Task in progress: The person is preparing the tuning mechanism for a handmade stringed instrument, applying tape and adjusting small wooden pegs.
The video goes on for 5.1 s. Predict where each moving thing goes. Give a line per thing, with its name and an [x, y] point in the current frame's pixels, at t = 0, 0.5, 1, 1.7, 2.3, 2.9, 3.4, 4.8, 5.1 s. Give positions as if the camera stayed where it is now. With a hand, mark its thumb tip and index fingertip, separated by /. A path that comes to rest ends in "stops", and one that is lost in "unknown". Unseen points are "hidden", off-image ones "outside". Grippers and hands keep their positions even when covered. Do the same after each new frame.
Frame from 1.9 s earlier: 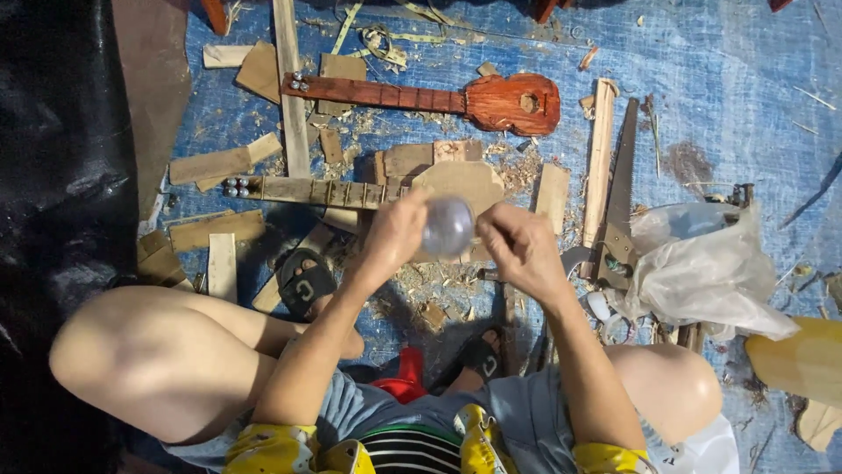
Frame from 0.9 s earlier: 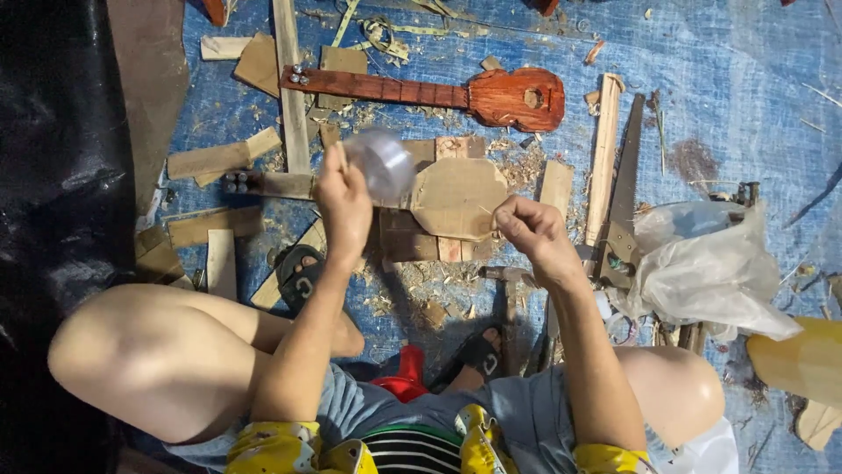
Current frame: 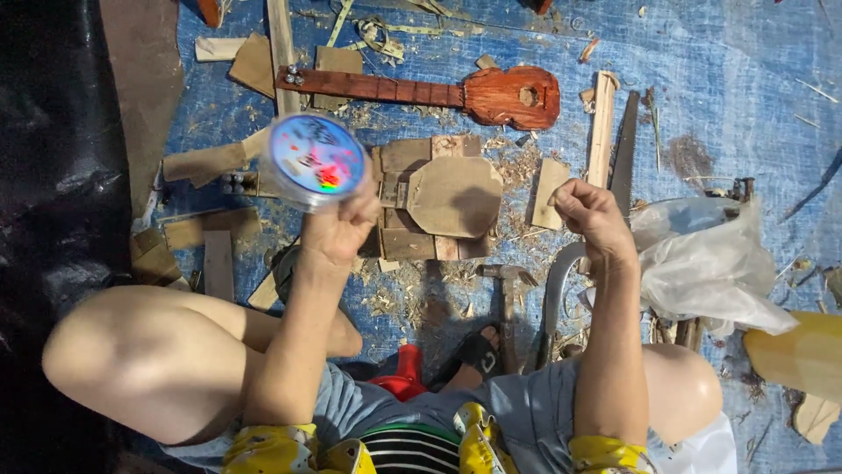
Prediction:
clear spool of fishing line: [314, 161] [456, 204] [432, 183] [432, 186] [463, 217] [457, 234] [430, 220] hidden [443, 201]
left hand: [344, 159]/[344, 162] [433, 184]/[439, 178] [411, 176]/[409, 173] [423, 178]/[426, 167] [441, 195]/[453, 190] [446, 204]/[462, 195] [418, 200]/[432, 196] [475, 193]/[480, 189] [523, 215]/[534, 214]
right hand: [557, 193]/[558, 204] [513, 242]/[486, 126] [439, 244]/[453, 166] [471, 262]/[473, 143] [445, 240]/[475, 181] [540, 187]/[523, 190] [652, 162]/[637, 171] [620, 168]/[619, 164] [545, 185]/[546, 183]

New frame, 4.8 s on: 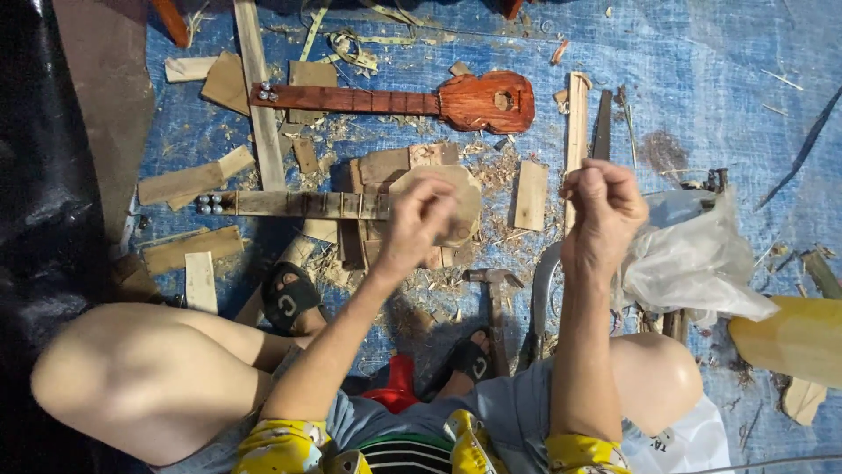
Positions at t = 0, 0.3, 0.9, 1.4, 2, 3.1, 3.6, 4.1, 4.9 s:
small thin wooden stick: hidden [495, 222] [471, 226] [455, 232] [407, 212] [438, 215] [449, 239] [410, 237] [420, 244]
left hand: [452, 201]/[457, 197] [497, 223]/[508, 221] [461, 228]/[473, 218] [483, 254]/[494, 245] [430, 211]/[449, 224] [472, 228]/[472, 228] [472, 245]/[482, 236] [421, 236]/[427, 239] [441, 264]/[433, 255]
right hand: [592, 169]/[591, 165] [519, 190]/[519, 188] [557, 197]/[561, 190] [527, 209]/[529, 203] [528, 232]/[520, 223] [508, 236]/[506, 235] [498, 233]/[501, 229] [428, 250]/[430, 252] [435, 256]/[445, 270]

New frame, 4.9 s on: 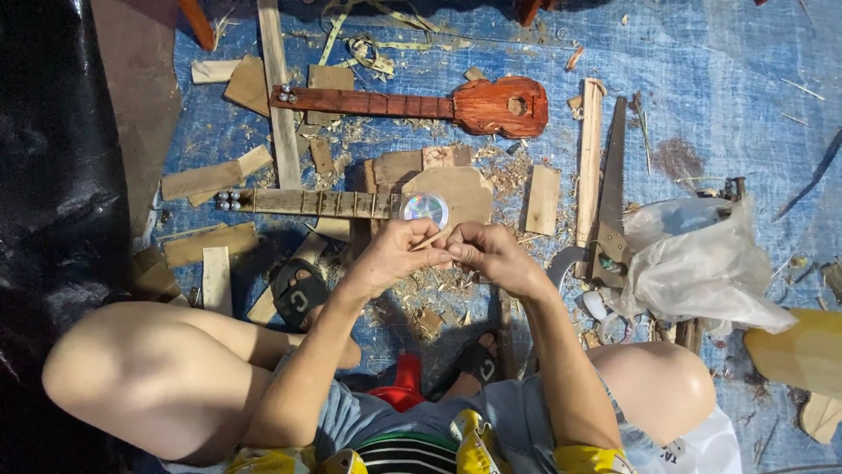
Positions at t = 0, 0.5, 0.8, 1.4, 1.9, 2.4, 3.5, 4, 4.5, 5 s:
small thin wooden stick: [432, 238] [434, 240] [433, 235] [409, 213] [402, 214] [395, 214] hidden [443, 243] [449, 249] [462, 146]
left hand: [452, 258]/[444, 249] [452, 258]/[447, 257] [444, 249]/[443, 249] [427, 214]/[428, 207] [421, 208]/[437, 209] [425, 207]/[432, 211] [442, 225]/[445, 218] [458, 243]/[460, 251] [463, 249]/[463, 259] [505, 143]/[508, 140]
right hand: [446, 251]/[455, 264] [446, 245]/[454, 254] [451, 243]/[455, 249] [419, 236]/[430, 215] [428, 231]/[443, 211] [426, 241]/[436, 231] [511, 214]/[496, 179] [461, 231]/[464, 226] [505, 212]/[504, 209] [525, 181]/[515, 186]

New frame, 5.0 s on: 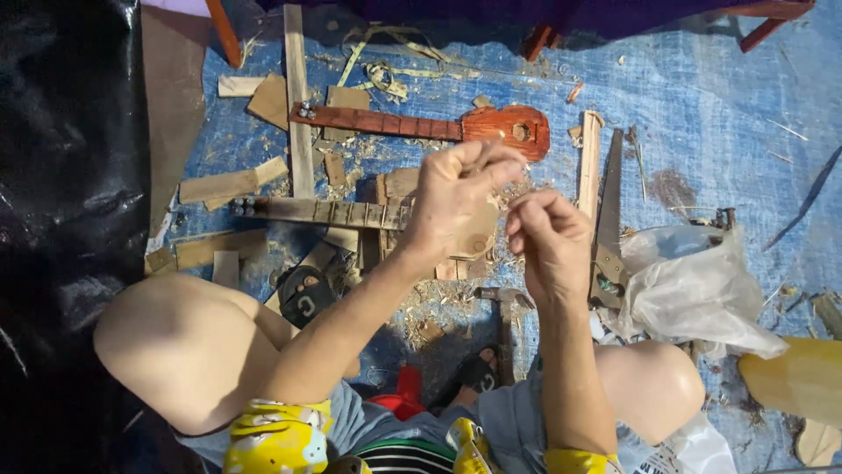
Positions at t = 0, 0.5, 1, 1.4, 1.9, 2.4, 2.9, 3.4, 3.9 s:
small thin wooden stick: [474, 165] [427, 104] [420, 97] [426, 113] [418, 129] [429, 135] [435, 121] [485, 190] [476, 177]
left hand: [513, 163]/[516, 161] [473, 109]/[475, 104] [464, 91]/[471, 85] [466, 107]/[474, 101] [462, 122]/[464, 115] [470, 131]/[475, 122] [483, 134]/[487, 135] [490, 209]/[493, 213] [500, 194]/[503, 193]
right hand: [531, 199]/[521, 204] [567, 170]/[572, 151] [566, 150]/[576, 112] [574, 151]/[586, 125] [549, 163]/[566, 130] [574, 168]/[580, 149] [555, 168]/[549, 141] [509, 194]/[509, 198] [526, 172]/[532, 168]

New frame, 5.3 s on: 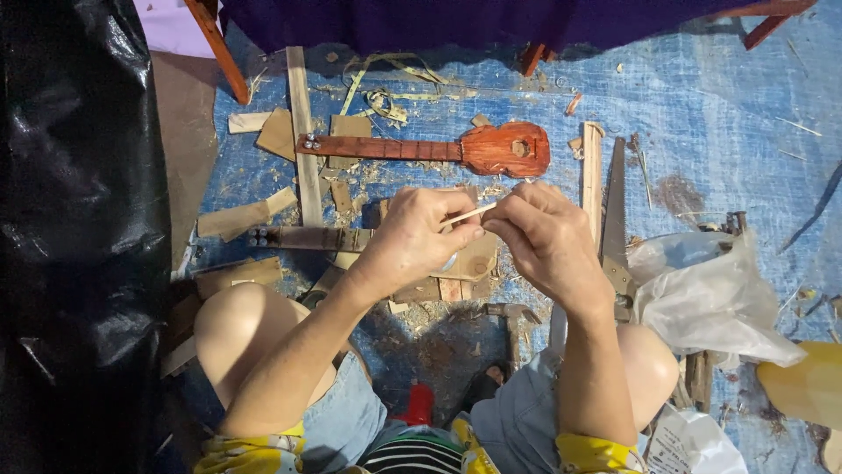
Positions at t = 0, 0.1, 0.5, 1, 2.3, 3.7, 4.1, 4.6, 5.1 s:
small thin wooden stick: [468, 215] [464, 212] [479, 227] [469, 203] [455, 229] [462, 216] [456, 209] [463, 210] [451, 210]
left hand: [475, 228]/[478, 233] [478, 231]/[481, 232] [491, 251]/[493, 245] [488, 221]/[488, 217] [486, 249]/[487, 236] [481, 231]/[483, 229] [477, 232]/[481, 223] [473, 224]/[481, 229] [475, 225]/[481, 227]
right hand: [489, 216]/[491, 230] [498, 215]/[490, 222] [495, 206]/[498, 202] [499, 215]/[497, 224] [503, 233]/[497, 242] [511, 247]/[507, 253] [528, 233]/[522, 242] [517, 237]/[510, 249] [503, 247]/[501, 258]

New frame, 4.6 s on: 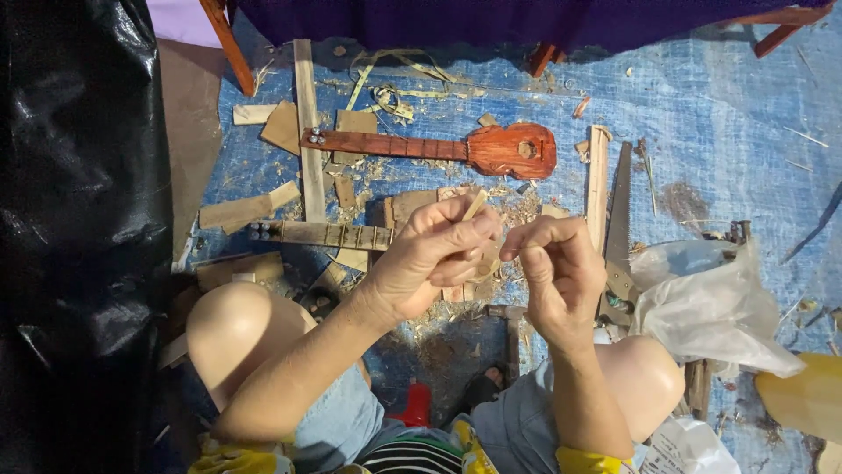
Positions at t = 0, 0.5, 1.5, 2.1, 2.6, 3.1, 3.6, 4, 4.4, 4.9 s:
small thin wooden stick: [472, 208] [460, 208] [471, 245] [472, 243] [467, 242] [474, 248] [475, 242] [469, 241] [474, 247] [478, 256]
left hand: [482, 223]/[489, 228] [484, 224]/[489, 226] [509, 249]/[511, 254] [502, 249]/[501, 245] [511, 249]/[492, 248] [509, 251]/[506, 248] [501, 232]/[489, 247] [496, 233]/[488, 247] [499, 240]/[500, 240] [503, 251]/[508, 247]
right hand: [527, 238]/[519, 249] [512, 247]/[510, 259] [498, 248]/[502, 252] [500, 257]/[500, 278] [511, 258]/[505, 275] [514, 252]/[496, 256] [510, 237]/[503, 243] [514, 244]/[504, 251] [516, 245]/[506, 256] [521, 243]/[513, 255]

